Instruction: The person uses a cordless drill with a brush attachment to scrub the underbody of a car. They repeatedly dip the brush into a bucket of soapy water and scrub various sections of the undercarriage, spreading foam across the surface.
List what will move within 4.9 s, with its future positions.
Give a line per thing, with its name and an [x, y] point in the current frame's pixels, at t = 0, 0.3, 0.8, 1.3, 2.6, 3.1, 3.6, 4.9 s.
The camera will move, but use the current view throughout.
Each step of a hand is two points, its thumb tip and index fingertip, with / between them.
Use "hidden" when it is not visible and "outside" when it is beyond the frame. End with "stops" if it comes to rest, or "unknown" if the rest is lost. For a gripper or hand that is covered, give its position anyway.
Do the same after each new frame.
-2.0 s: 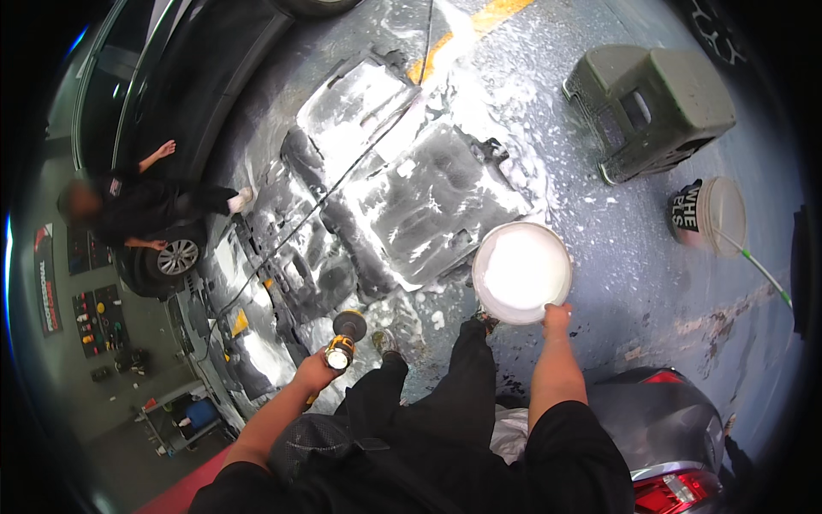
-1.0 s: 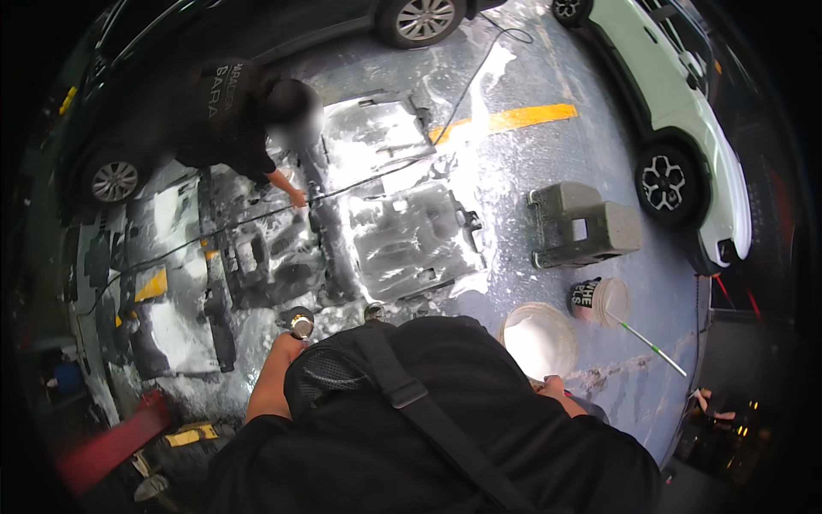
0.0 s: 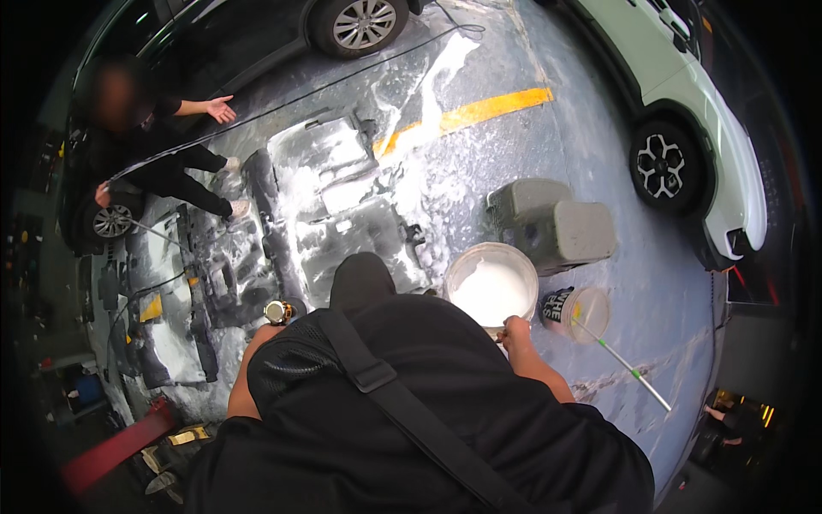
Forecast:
yellow and black cordless drill with brush attachment: [276, 312] [309, 299] [349, 235] [354, 158] [379, 128] [391, 118] [403, 129] [397, 125]
white plastic bucket of soapy water: [491, 287] [498, 230] [459, 120] [430, 54] [347, 63] [323, 87] [330, 80] [349, 71]
left hand: [286, 328]/[282, 327] [317, 310]/[314, 311] [360, 242]/[355, 254] [369, 160]/[355, 170] [388, 115]/[390, 124] [397, 107]/[399, 118] [408, 113]/[414, 124] [405, 109]/[404, 119]
right hand: [505, 323]/[516, 322] [520, 266]/[521, 266] [508, 162]/[510, 163] [474, 71]/[477, 70] [384, 60]/[380, 60] [349, 90]/[345, 82] [351, 69]/[350, 65] [376, 51]/[372, 49]

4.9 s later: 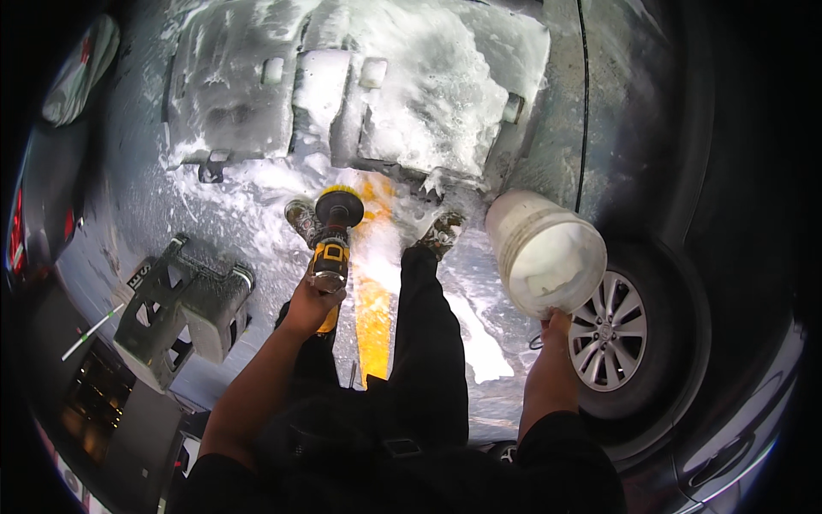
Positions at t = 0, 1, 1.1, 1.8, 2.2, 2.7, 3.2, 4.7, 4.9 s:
yellow and black cordless drill with brush attachment: [330, 258] [487, 158] [462, 160] [439, 166] [446, 137] [411, 135] [362, 130] [479, 213] [502, 188]
white plastic bucket of soapy water: [546, 252] [398, 217] stops
left hand: [342, 295]/[335, 276] [411, 212]/[423, 175] [425, 196]/[426, 151] [435, 196]/[425, 156] [428, 178]/[416, 144] [405, 135]/[397, 125] [358, 133]/[354, 129] [483, 222]/[475, 197] [508, 196]/[493, 168]
right hand: [552, 305]/[564, 299] [471, 157]/[476, 159] [457, 160]/[461, 160] [424, 172]/[438, 162] [432, 142]/[438, 144] [406, 135]/[421, 136] [360, 137]/[378, 124] [472, 211]/[478, 213] [497, 186]/[495, 187]

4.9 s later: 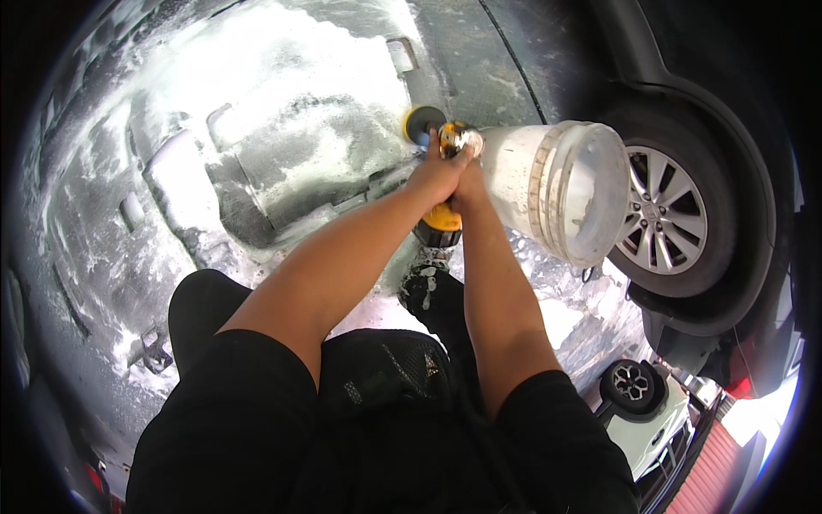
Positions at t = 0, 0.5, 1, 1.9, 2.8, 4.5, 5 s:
yellow and black cordless drill with brush attachment: [452, 148] [439, 87] [467, 159] [429, 63] outside outside outside
left hand: [469, 149]/[426, 134] [452, 82]/[415, 79] [480, 161]/[447, 142] [239, 182]/[201, 153] [242, 184]/[206, 163] [246, 180]/[210, 158] [245, 176]/[208, 153]
right hand: [445, 151]/[442, 155] [429, 91]/[433, 96] [456, 160]/[458, 165] [414, 73]/[420, 70] outside [277, 19]/[280, 15] [310, 19]/[312, 15]

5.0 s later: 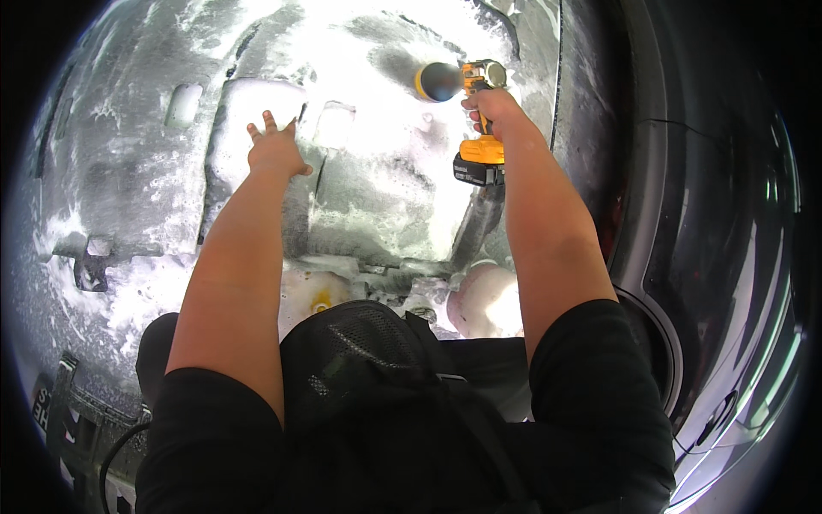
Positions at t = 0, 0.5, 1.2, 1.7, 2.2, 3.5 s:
yellow and black cordless drill with brush attachment: [479, 87] [514, 115] [411, 153] [438, 162] [420, 169] [487, 121]
left hand: [305, 174]/[288, 122] [299, 173]/[284, 122] [432, 162]/[392, 134] [461, 165]/[415, 146] [446, 178]/[402, 156] [510, 130]/[470, 108]
right hand: [463, 104]/[464, 100] [500, 127]/[502, 126] [399, 173]/[401, 177] [430, 172]/[429, 171] [415, 184]/[419, 188] [471, 134]/[466, 140]

